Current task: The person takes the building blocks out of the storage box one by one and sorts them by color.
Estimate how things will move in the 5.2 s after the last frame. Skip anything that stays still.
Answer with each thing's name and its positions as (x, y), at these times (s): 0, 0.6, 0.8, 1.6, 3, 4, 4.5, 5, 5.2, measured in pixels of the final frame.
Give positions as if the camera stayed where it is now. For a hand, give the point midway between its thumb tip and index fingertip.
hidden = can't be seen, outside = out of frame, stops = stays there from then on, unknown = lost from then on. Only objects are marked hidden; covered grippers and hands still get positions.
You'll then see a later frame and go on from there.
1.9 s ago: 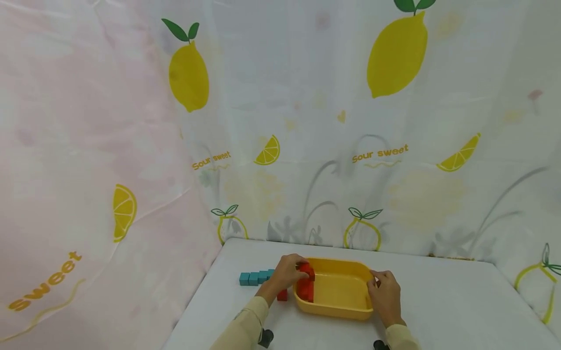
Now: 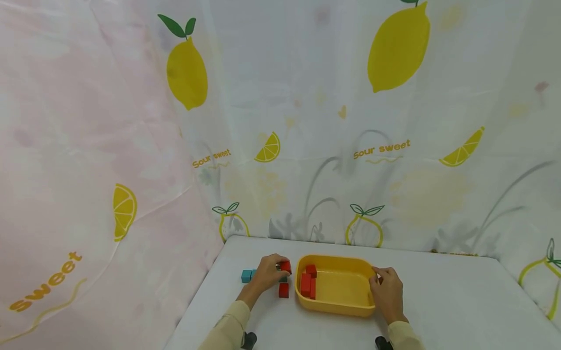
red cube block: (286, 266) (279, 272) (277, 274) (274, 278) (273, 284) stops
left hand: (285, 269) (278, 274) (277, 276) (273, 280) (273, 286) stops

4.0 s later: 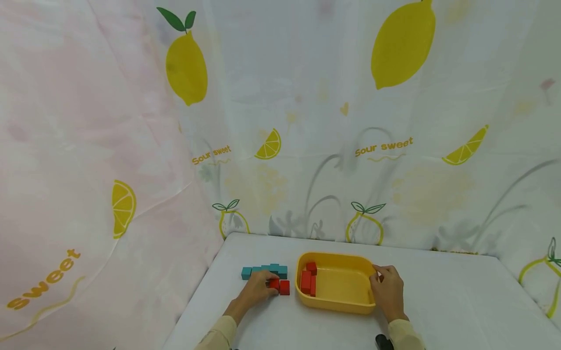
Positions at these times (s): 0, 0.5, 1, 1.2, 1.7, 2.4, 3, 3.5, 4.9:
left hand: (274, 287) (274, 288) (274, 288) (274, 288) (273, 285) (274, 278) (280, 271) (290, 266) (307, 265)

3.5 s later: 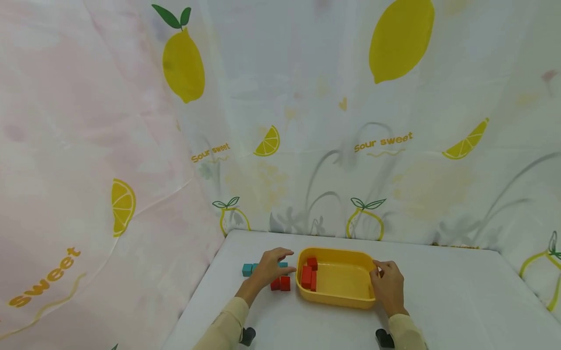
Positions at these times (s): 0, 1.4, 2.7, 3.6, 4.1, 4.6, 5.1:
left hand: (290, 263) (307, 261) (310, 270) (312, 269) (313, 270) (317, 272) (319, 274)

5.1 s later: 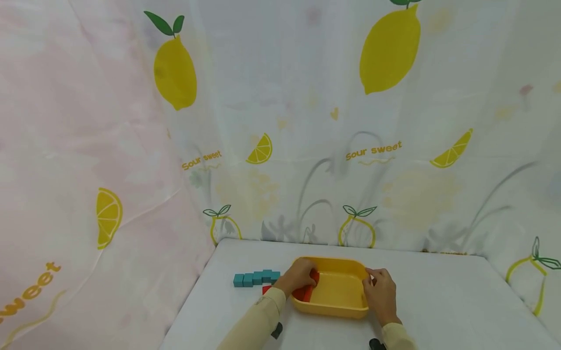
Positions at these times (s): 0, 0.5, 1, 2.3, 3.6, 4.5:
red cube block: (315, 276) (316, 277) (320, 276) (309, 273) (286, 271) (267, 272)
left hand: (312, 282) (313, 283) (320, 278) (308, 275) (286, 273) (265, 275)

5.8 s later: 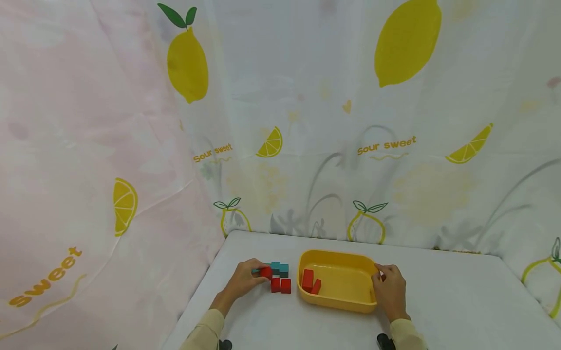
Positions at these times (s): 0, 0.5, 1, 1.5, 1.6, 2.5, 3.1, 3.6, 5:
left hand: (264, 274) (263, 278) (263, 281) (263, 282) (263, 282) (265, 285) (265, 285) (265, 277) (304, 272)

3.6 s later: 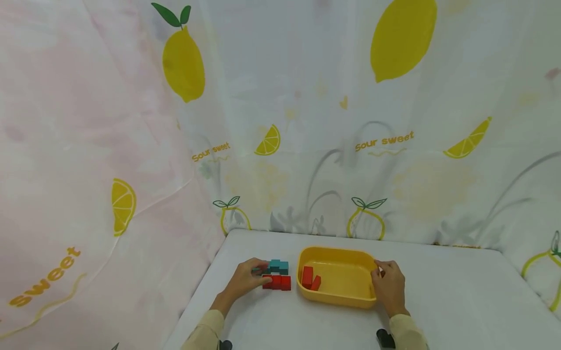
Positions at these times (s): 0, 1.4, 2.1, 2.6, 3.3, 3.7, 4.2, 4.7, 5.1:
long flat red block: (316, 283) (316, 283) (316, 283) (316, 283) (317, 286) (317, 286) (319, 285) (328, 282) (329, 280)
left hand: (265, 275) (303, 269) (313, 279) (313, 284) (314, 290) (315, 287) (315, 289) (328, 284) (328, 281)

